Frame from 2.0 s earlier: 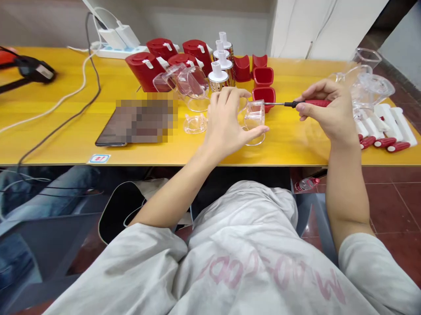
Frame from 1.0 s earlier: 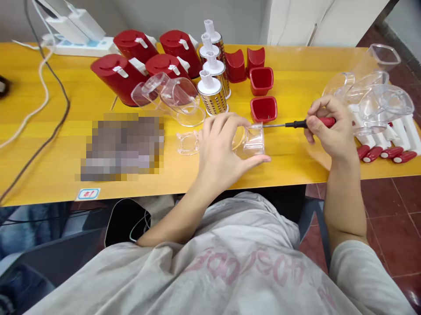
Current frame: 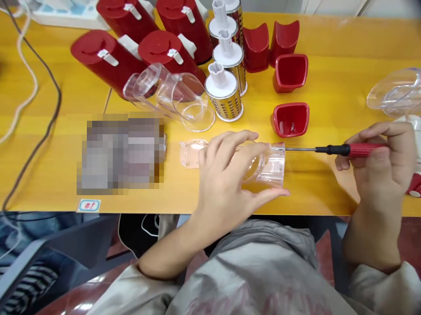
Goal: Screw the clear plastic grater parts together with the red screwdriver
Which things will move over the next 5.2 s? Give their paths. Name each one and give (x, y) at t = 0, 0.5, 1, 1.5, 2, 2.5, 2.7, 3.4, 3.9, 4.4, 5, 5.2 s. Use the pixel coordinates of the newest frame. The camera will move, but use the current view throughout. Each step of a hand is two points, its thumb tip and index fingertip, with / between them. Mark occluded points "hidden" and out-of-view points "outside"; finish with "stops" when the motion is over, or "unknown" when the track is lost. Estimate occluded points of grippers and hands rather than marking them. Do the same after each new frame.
red-handled screwdriver: (337, 150) (346, 143) (338, 142) (340, 143) (340, 146) (340, 146) (338, 148) (341, 152) (341, 146) stops
left hand: (293, 188)/(270, 152) (288, 186)/(272, 147) (291, 186)/(270, 143) (300, 189)/(274, 144) (299, 188)/(272, 145) (294, 184)/(271, 141) (296, 185)/(271, 141) (293, 183)/(270, 142) (299, 187)/(270, 141) (292, 182)/(273, 142) stops
right hand: (365, 148)/(360, 139) (353, 156)/(380, 133) (350, 148)/(366, 132) (354, 144)/(368, 131) (352, 153)/(366, 135) (350, 152)/(369, 133) (367, 145)/(359, 136) (350, 162)/(358, 140) (347, 155)/(371, 132) (367, 144)/(369, 135) (361, 147)/(370, 136) (350, 154)/(371, 131)

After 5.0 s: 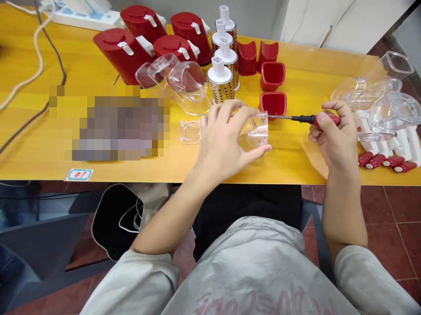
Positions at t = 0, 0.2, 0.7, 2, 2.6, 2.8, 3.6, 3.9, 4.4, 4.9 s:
red-handled screwdriver: (306, 118) (306, 118) (305, 117) (306, 114) (300, 129) (303, 129) (306, 133) (308, 129) (308, 132) (306, 129)
clear plastic grater body: (230, 130) (231, 131) (230, 131) (230, 131) (230, 131) (233, 132) (241, 130) (242, 131) (243, 131) (237, 133)
left hand: (271, 148)/(257, 115) (273, 148)/(258, 115) (276, 146)/(258, 115) (269, 149)/(259, 116) (270, 151)/(263, 119) (276, 151)/(270, 120) (290, 155)/(280, 121) (296, 156)/(279, 122) (298, 156)/(280, 123) (278, 150)/(269, 121)
right hand: (316, 112)/(324, 111) (310, 119)/(324, 107) (318, 113)/(323, 106) (323, 106)/(329, 106) (304, 127)/(297, 135) (300, 137)/(303, 132) (296, 138)/(299, 136) (303, 133)/(299, 133) (298, 138)/(302, 132) (300, 136)/(300, 137)

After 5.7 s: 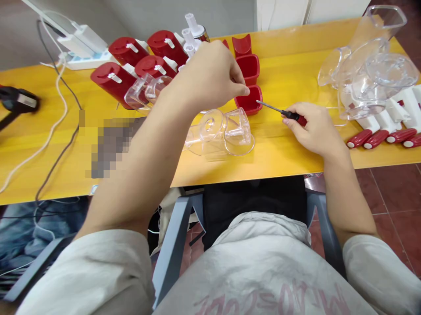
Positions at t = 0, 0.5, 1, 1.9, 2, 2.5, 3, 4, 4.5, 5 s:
red-handled screwdriver: (287, 114) (286, 111) (291, 111) (286, 128) (283, 130) (283, 128) (282, 126) stops
right hand: (282, 120)/(283, 122) (285, 119)/(285, 122) (286, 118)/(284, 119) (286, 133)/(282, 135) (283, 135)/(280, 136) (280, 132)/(280, 131) (282, 130)/(286, 127) (278, 130)/(289, 120) (279, 130)/(286, 121) (278, 130)/(286, 121)

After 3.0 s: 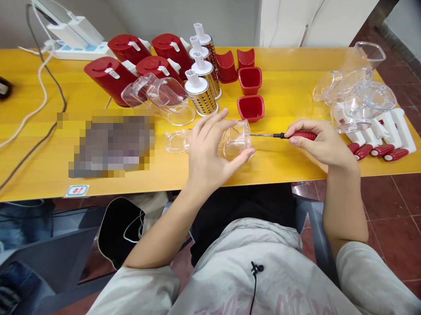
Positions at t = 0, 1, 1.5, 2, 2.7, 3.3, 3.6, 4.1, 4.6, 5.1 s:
red-handled screwdriver: (284, 136) (284, 133) (282, 133) (283, 133) (278, 129) (279, 142) (279, 140) (280, 139) (280, 136) (280, 135)
right hand: (284, 139)/(287, 137) (279, 139)/(289, 130) (280, 139)/(287, 131) (279, 139)/(286, 131) (280, 130)/(284, 125) (277, 146)/(277, 142) (277, 140)/(279, 136) (279, 147)/(278, 139) (277, 138)/(279, 133) (278, 141)/(284, 136)

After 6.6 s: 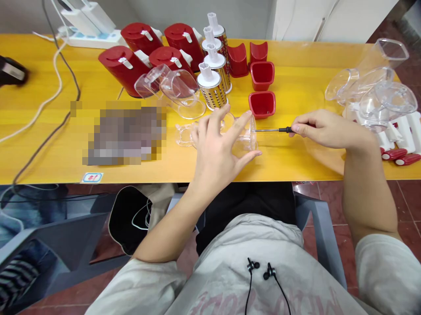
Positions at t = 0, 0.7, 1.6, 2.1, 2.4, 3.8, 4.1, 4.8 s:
red-handled screwdriver: (289, 129) (290, 125) (290, 126) (290, 126) (291, 125) (289, 125) (290, 121) (290, 127)
right hand: (286, 132)/(290, 140) (292, 129)/(302, 116) (298, 113)/(302, 117) (296, 112)/(303, 118) (289, 127)/(304, 118) (290, 117)/(300, 114) (298, 101)/(300, 108) (287, 126)/(299, 123)

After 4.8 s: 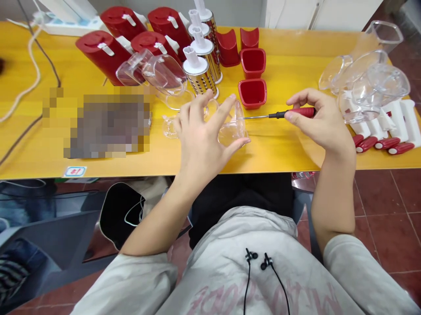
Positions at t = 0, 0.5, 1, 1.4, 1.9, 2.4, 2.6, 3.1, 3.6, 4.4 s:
right hand: (276, 114)/(290, 110) (278, 121)/(285, 116) (281, 123)/(281, 123) (279, 127)/(276, 119) (282, 127)/(278, 122) (281, 127)/(280, 122) (281, 129)/(279, 120) (285, 127)/(279, 119) (284, 127)/(280, 120) (281, 125)/(278, 118)

